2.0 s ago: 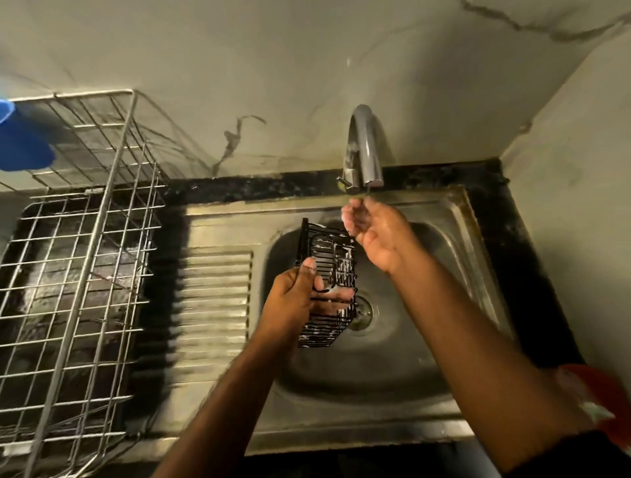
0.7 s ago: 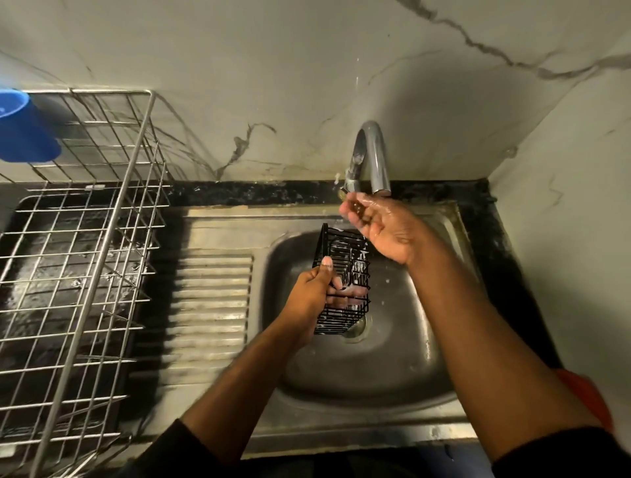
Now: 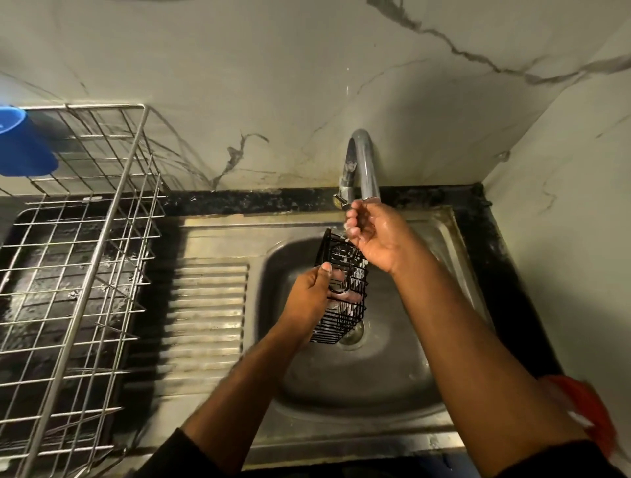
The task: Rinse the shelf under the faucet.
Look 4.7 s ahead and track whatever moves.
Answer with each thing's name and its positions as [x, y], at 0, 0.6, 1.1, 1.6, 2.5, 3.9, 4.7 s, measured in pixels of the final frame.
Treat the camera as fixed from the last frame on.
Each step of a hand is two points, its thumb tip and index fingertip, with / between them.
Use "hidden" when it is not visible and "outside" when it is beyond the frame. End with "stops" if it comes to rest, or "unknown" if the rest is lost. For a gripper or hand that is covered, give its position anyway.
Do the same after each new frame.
black wire shelf basket: [341, 286] [339, 278] [345, 285] [347, 284] [366, 285] [349, 285] [353, 278]
left hand: [328, 264]/[345, 280] [317, 255]/[332, 281] [324, 252]/[335, 284] [325, 252]/[333, 287] [352, 239]/[359, 276] [321, 253]/[333, 273] [320, 253]/[334, 276]
right hand: [354, 209]/[349, 208] [360, 208]/[344, 214] [363, 205]/[350, 211] [374, 201]/[360, 202] [393, 228]/[391, 218] [368, 201]/[356, 202] [402, 214]/[372, 223]

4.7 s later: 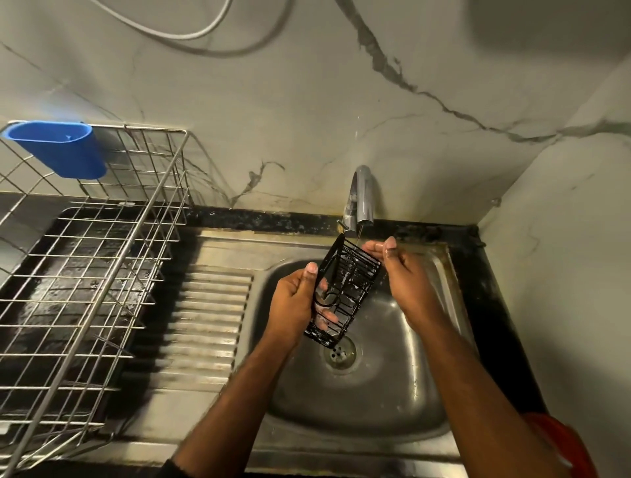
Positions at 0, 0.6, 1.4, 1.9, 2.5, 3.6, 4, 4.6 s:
black wire shelf basket: [343, 290] [343, 294] [338, 291] [339, 291] [347, 289] [333, 294] [325, 297] [338, 299]
left hand: [316, 264]/[326, 287] [314, 259]/[329, 284] [309, 254]/[328, 272] [313, 254]/[332, 269] [318, 260]/[335, 281] [303, 263]/[320, 284] [298, 266]/[311, 286] [315, 266]/[329, 286]
right hand: [390, 237]/[365, 244] [393, 237]/[365, 245] [371, 234]/[356, 241] [366, 237]/[356, 237] [381, 245]/[372, 253] [367, 225]/[344, 231] [355, 228]/[344, 226] [370, 234]/[359, 240]

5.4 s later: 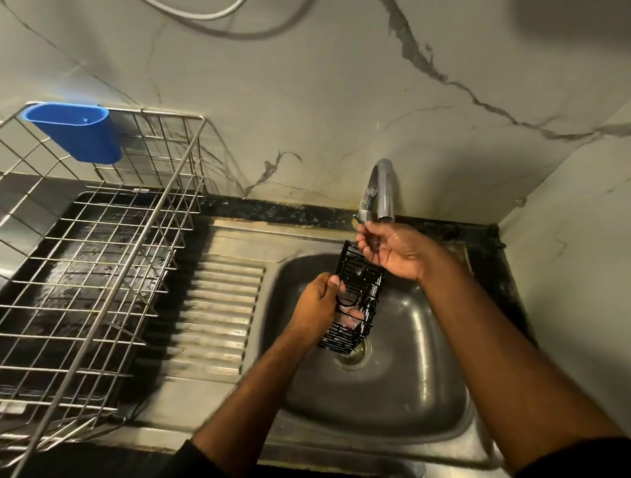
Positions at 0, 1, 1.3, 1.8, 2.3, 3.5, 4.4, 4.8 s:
black wire shelf basket: [353, 297] [359, 294] [361, 296] [362, 294] [365, 293] [350, 281] [342, 286] [342, 286]
left hand: [337, 276]/[344, 290] [335, 267]/[346, 281] [337, 265]/[350, 280] [348, 253]/[363, 271] [350, 256]/[364, 273] [327, 250]/[345, 265] [318, 256]/[334, 268] [333, 270]/[340, 277]
right hand: [368, 225]/[361, 228] [406, 218]/[387, 228] [409, 229]/[391, 239] [395, 246]/[389, 237] [399, 246]/[393, 238] [385, 235]/[374, 228] [385, 224]/[369, 226] [385, 227]/[371, 230]

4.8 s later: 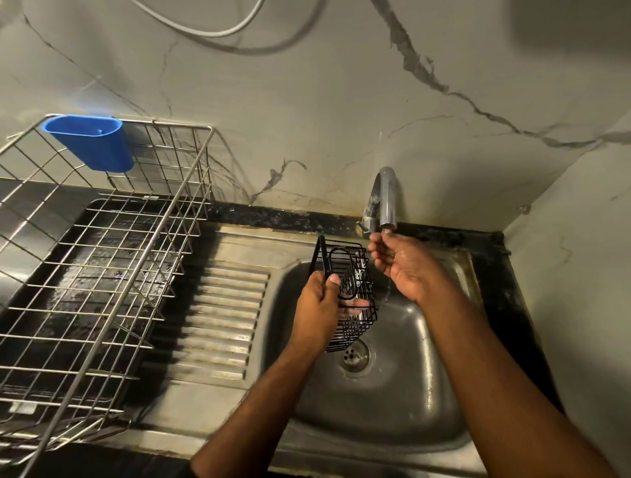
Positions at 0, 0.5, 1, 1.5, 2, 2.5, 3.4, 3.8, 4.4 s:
black wire shelf basket: [345, 292] [360, 290] [365, 284] [372, 285] [373, 285] [376, 290] [370, 285] [367, 282] [373, 288]
left hand: [336, 276]/[343, 283] [357, 282]/[364, 282] [380, 275]/[379, 270] [380, 275]/[383, 274] [382, 277]/[383, 273] [383, 279]/[386, 275] [384, 277]/[384, 275] [385, 271]/[383, 267] [368, 259]/[381, 272]
right hand: [387, 233]/[374, 237] [403, 234]/[392, 236] [416, 226]/[391, 238] [420, 233]/[396, 242] [419, 240]/[396, 248] [427, 249]/[402, 255] [423, 278]/[419, 273] [409, 287]/[399, 289] [426, 275]/[418, 281]

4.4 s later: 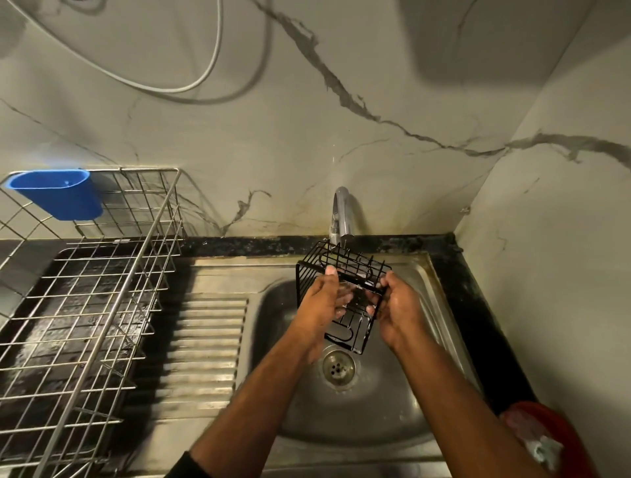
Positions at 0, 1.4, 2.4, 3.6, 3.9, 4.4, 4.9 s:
black wire shelf basket: [342, 294] [339, 288] [333, 284] [340, 285] [339, 287] [329, 285] [323, 285]
left hand: [333, 268]/[347, 279] [308, 274]/[324, 272] [300, 269]/[315, 269] [307, 264]/[325, 262] [303, 264]/[319, 265] [295, 264]/[312, 265] [288, 264]/[301, 262]
right hand: [387, 276]/[380, 282] [378, 262]/[366, 272] [373, 259]/[360, 266] [378, 253]/[369, 252] [376, 252]/[367, 253] [366, 250]/[359, 251] [360, 249]/[353, 247]

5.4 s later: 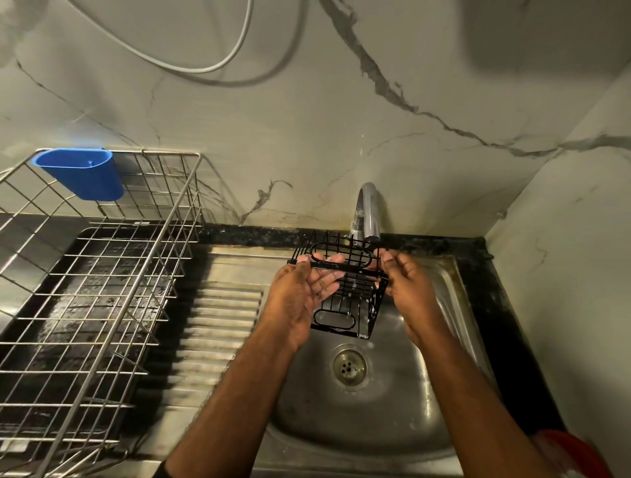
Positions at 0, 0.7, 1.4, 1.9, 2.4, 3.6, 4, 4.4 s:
right hand: [385, 252]/[376, 248] [383, 252]/[378, 247] [366, 283]/[384, 244] [380, 288]/[388, 248] [381, 291]/[377, 265] [380, 293]/[371, 268] [376, 291]/[368, 268] [373, 289]/[364, 268]

